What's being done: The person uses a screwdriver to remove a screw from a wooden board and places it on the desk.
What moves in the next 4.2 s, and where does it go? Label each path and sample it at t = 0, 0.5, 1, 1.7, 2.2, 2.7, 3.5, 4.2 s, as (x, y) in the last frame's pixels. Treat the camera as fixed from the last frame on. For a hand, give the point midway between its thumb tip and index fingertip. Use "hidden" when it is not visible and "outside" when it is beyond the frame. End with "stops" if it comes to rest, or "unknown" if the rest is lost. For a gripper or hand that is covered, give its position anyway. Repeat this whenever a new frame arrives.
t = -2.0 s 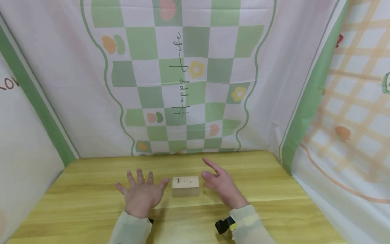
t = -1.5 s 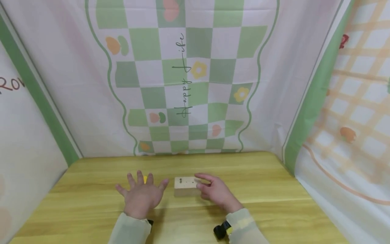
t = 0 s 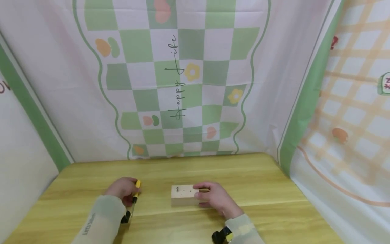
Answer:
yellow-handled screwdriver: (135, 196) (138, 197) (140, 178) (158, 175) (162, 176) (166, 177) stops
left hand: (146, 186) (147, 186) (142, 165) (161, 165) (168, 166) (174, 169) (178, 169) (177, 167)

